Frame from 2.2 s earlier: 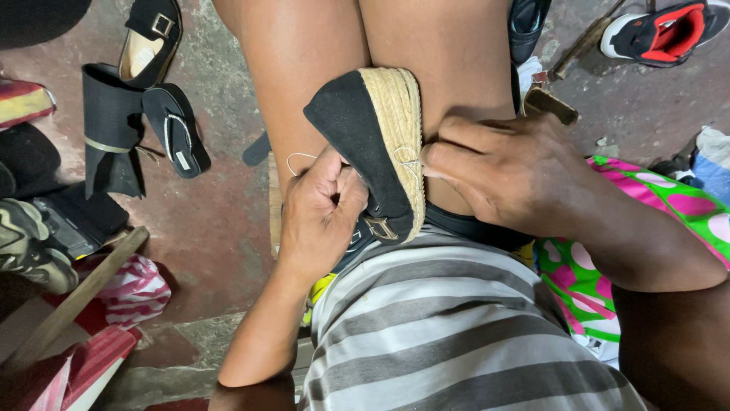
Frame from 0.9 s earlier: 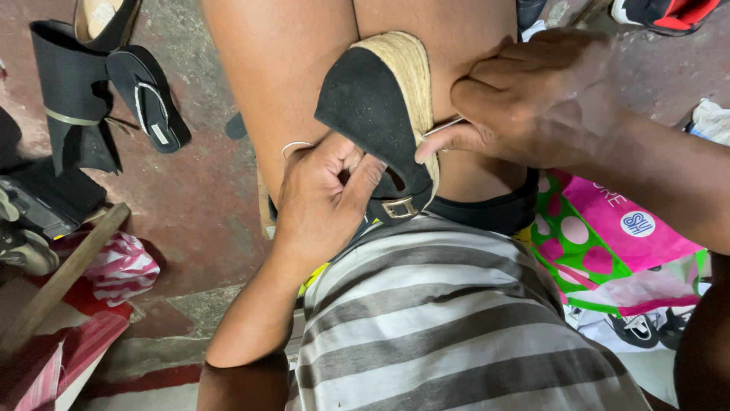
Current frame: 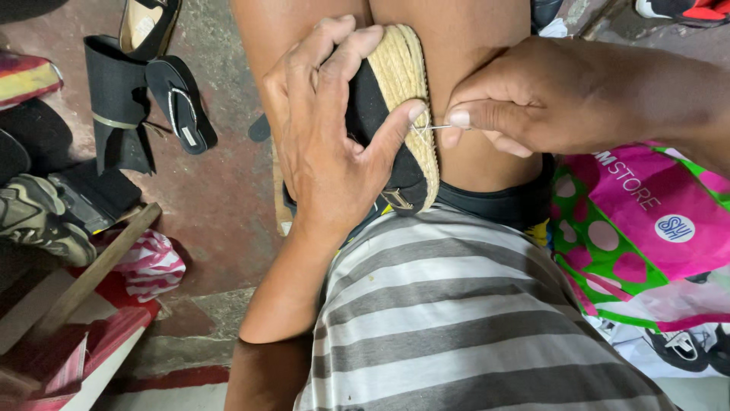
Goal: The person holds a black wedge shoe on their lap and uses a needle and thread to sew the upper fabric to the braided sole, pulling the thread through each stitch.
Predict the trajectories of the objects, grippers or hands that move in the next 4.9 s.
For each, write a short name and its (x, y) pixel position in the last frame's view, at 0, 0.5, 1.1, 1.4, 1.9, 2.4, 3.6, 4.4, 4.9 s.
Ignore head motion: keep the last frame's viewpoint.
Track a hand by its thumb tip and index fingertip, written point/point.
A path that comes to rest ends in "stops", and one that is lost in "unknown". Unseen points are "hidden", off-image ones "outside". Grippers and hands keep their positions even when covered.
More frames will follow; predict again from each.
black wedge shoe with braided sole: (388, 114) (393, 115) (373, 74) (397, 80) (397, 97) (367, 74) (367, 74) (396, 101) (368, 106)
wooden-handled stitching awl: (445, 127) (510, 101) (473, 139) (500, 120) (500, 152) (509, 140) (465, 172) (485, 131) (499, 134)
white sewing thread: (422, 130) (446, 134) (446, 125) (416, 102) (378, 91) (433, 158) (426, 177) (308, 147) (424, 120)
left hand: (418, 108)/(372, 45) (374, 106)/(352, 54) (436, 136)/(421, 121) (404, 114)/(385, 121) (371, 107)/(358, 71) (460, 163)/(437, 61) (443, 184)/(403, 104) (219, 143)/(221, 182) (367, 153)/(347, 128)
right hand: (467, 120)/(455, 131) (548, 93)/(534, 90) (503, 128)/(491, 109) (469, 183)/(462, 145) (467, 168)/(475, 160) (464, 167)/(477, 160) (480, 168)/(479, 148) (421, 155)/(458, 78) (480, 180)/(483, 68)

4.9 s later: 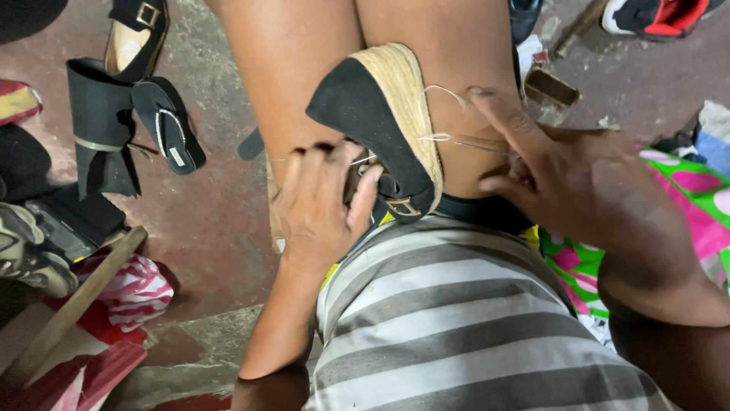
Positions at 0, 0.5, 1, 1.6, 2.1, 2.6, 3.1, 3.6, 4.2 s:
black wedge shoe with braided sole: (382, 123) (389, 127) (395, 116) (392, 121) (388, 118) (389, 120) (387, 119) (392, 134) (327, 251)
wooden-handled stitching awl: (502, 151) (452, 117) (500, 120) (434, 131) (436, 133) (438, 135) hidden hidden hidden
white sewing thread: (433, 137) (371, 162) (380, 146) (395, 170) (453, 116) (453, 116) (453, 116) (284, 158) (284, 190)
left hand: (376, 167)/(357, 143) (363, 167)/(344, 198) (371, 152)/(367, 142) (388, 171)/(365, 190) (397, 152)/(377, 153) (388, 151)/(375, 151) (390, 150)/(373, 154) (413, 177)/(382, 153) (411, 206)/(364, 168)
right hand: (483, 194)/(488, 89) (442, 132)/(458, 118) (462, 128)/(476, 130) (417, 134)/(437, 124) (543, 98)/(517, 98) (475, 142)/(442, 127) (475, 165)/(442, 135) (463, 127)/(476, 113) (459, 128)/(484, 101)

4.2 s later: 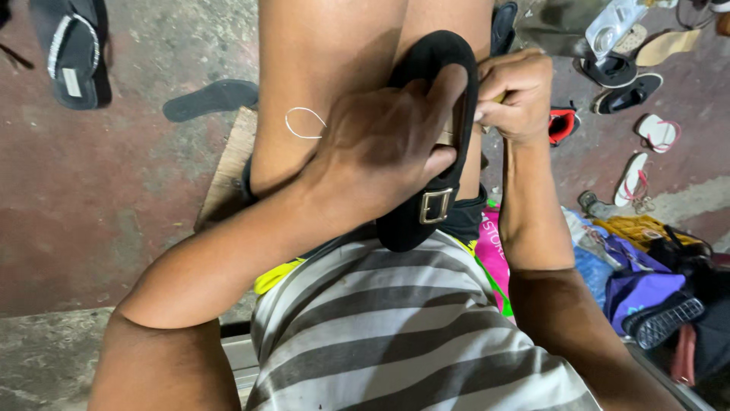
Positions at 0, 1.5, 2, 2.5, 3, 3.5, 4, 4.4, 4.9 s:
black wedge shoe with braided sole: (439, 131) (424, 123) (419, 103) (445, 96) (431, 92) (422, 93) (412, 95) (410, 104) (444, 73)
wooden-handled stitching awl: hidden (489, 91) (492, 99) (521, 102) (506, 112) (474, 105) (468, 107) (471, 111) (505, 122)
white sewing thread: (303, 121) (384, 129) (308, 81) (328, 64) (392, 124) (443, 116) (437, 120) (439, 123) (435, 127)
left hand: (455, 147)/(446, 89) (395, 139)/(382, 128) (378, 140)/(372, 98) (398, 119)/(396, 89) (379, 99)/(387, 108) (406, 114)/(414, 96) (398, 121)/(402, 99) (399, 128)/(397, 117) (432, 120)/(421, 98)
right hand: (467, 114)/(481, 103) (465, 99)/(477, 105) (463, 107)/(467, 104) (491, 108)/(494, 104) (474, 117)/(480, 106) (470, 113)/(489, 106) (466, 127)/(493, 101) (451, 129)/(503, 105) (477, 136)/(515, 124)

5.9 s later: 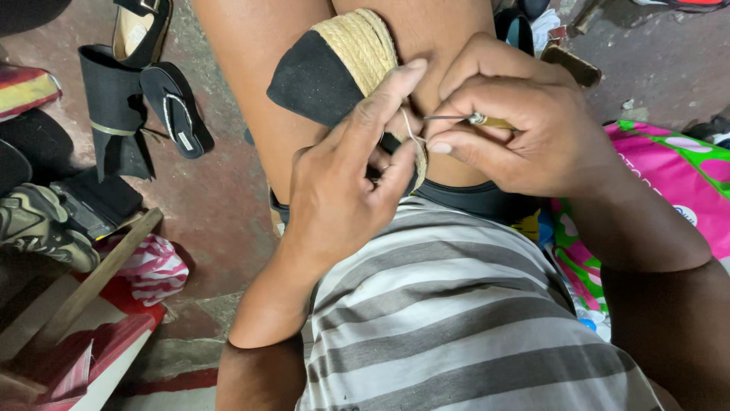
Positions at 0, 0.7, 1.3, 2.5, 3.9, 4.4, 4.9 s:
black wedge shoe with braided sole: (344, 86) (354, 77) (377, 96) (371, 92) (365, 103) (365, 105) (356, 94)
wooden-handled stitching awl: (484, 120) (500, 48) (522, 132) (467, 121) (443, 86) (424, 108) (428, 98)
white sewing thread: (411, 128) (410, 94) (460, 118) (340, 118) (337, 138) (405, 109) (279, 120)
left hand: (407, 139)/(406, 70) (436, 159)/(370, 93) (337, 161)/(332, 144) (313, 142)/(311, 121) (294, 155)/(311, 153) (336, 142)/(329, 123) (376, 130)/(358, 101)
right hand: (433, 143)/(439, 127) (456, 50)/(457, 47) (504, 143)/(492, 96) (426, 149)/(465, 20) (427, 98)/(439, 81) (416, 124)/(431, 108) (396, 106)/(411, 111)

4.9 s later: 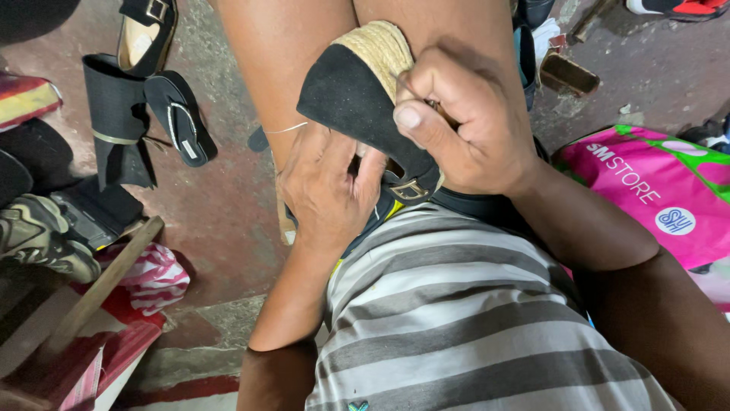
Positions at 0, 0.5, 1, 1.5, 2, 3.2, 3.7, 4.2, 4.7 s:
black wedge shoe with braided sole: (365, 103) (376, 106) (358, 109) (348, 162) (323, 139) (299, 160) (316, 119) (299, 113) (306, 109)
wooden-handled stitching awl: (433, 105) (442, 102) (545, 94) hidden hidden hidden hidden hidden hidden
white sewing thread: (287, 129) (289, 130) (431, 108) (328, 189) (319, 170) (270, 92) stops
left hand: (382, 137)/(364, 109) (385, 152)/(369, 164) (374, 145)/(352, 149) (356, 179)/(353, 163) (330, 150)/(331, 158) (276, 141)/(278, 129) (294, 105)/(295, 86) (280, 95)/(280, 86) (285, 93)/(284, 76)
right hand: (403, 113)/(417, 118) (410, 99)/(428, 107) (525, 71)/(500, 73) (718, 402)/(658, 306) (690, 361)/(643, 289) outside outside outside outside

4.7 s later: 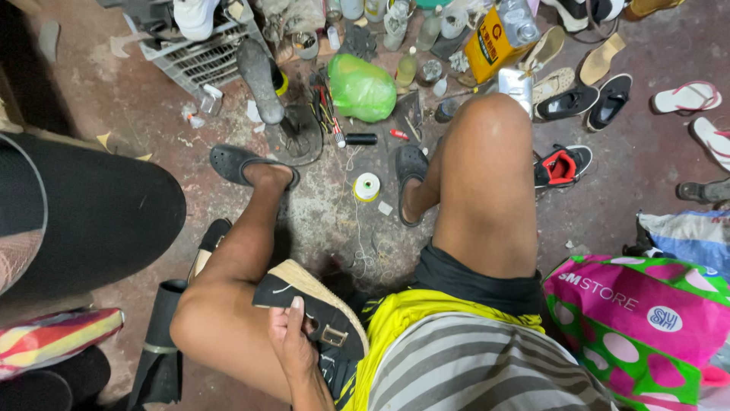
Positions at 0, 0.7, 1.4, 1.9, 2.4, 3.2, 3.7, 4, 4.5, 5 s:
black wedge shoe with braided sole: (313, 307) (311, 310) (314, 309) (323, 298) (306, 322) (305, 314) (308, 313) (309, 316) (304, 317) (306, 302)
wooden-handled stitching awl: hidden hidden (502, 109) (377, 199) (356, 298) (320, 312) (310, 306) (312, 308) (327, 286) (339, 267)
left hand: (298, 301)/(297, 291) (296, 303)/(295, 295) (299, 302)/(298, 295) (309, 297)/(304, 282) (299, 337)/(303, 312) (305, 330)/(308, 309) (314, 332)/(296, 306) (322, 333)/(301, 316) (318, 329)/(303, 318) (326, 310)/(305, 312)
right hand: (503, 90)/(515, 84) (661, 49)/(697, 41) (487, 112)/(489, 66) (386, 199)/(374, 201) (336, 306)/(317, 303) (353, 310)/(321, 307) (317, 305)/(318, 296) (321, 307)/(321, 299) (321, 308)/(330, 294) (337, 283)/(331, 278)

